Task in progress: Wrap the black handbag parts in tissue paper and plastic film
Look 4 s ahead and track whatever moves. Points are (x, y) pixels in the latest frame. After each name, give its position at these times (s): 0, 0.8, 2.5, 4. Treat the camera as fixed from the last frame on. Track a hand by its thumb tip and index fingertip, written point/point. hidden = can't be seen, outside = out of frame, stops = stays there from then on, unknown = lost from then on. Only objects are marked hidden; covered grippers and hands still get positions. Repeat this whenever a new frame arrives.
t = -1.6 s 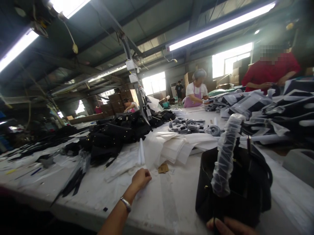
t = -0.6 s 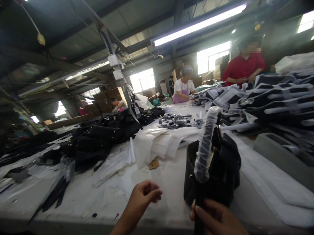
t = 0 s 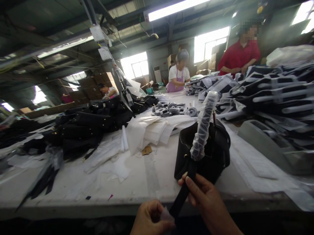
clear plastic strap sleeve: (167, 215) (169, 222) hidden hidden
left hand: (174, 227)/(164, 220) (178, 230)/(171, 224) unknown
right hand: (185, 177)/(180, 177) (183, 178)/(179, 179) (184, 179)/(179, 181) outside/(207, 229)

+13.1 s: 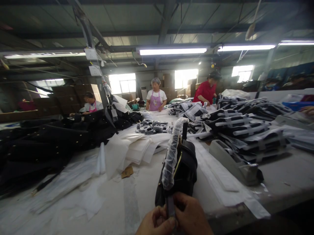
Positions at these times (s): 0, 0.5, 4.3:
black handbag: (177, 173) (176, 175) (169, 185)
clear plastic strap sleeve: (170, 207) (167, 206) (124, 194)
right hand: (169, 205)/(164, 208) (178, 208)/(168, 202) (175, 189)/(171, 185)

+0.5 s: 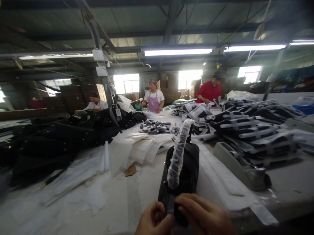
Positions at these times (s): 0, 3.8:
black handbag: (180, 175) (172, 185)
clear plastic strap sleeve: (170, 206) (128, 192)
right hand: (182, 208)/(172, 202) (179, 189)/(175, 185)

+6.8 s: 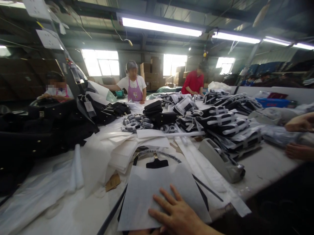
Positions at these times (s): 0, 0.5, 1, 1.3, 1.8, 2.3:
right hand: (161, 233)/(150, 212) (163, 230)/(150, 208) (164, 229)/(152, 208) (172, 203)/(164, 201) (170, 200)/(164, 204) (170, 201)/(165, 204)

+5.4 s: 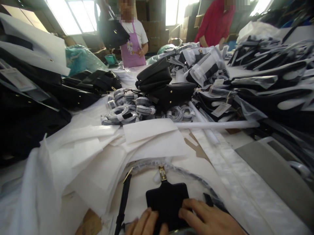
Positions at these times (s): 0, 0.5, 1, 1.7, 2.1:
black handbag: hidden (169, 218) outside outside outside

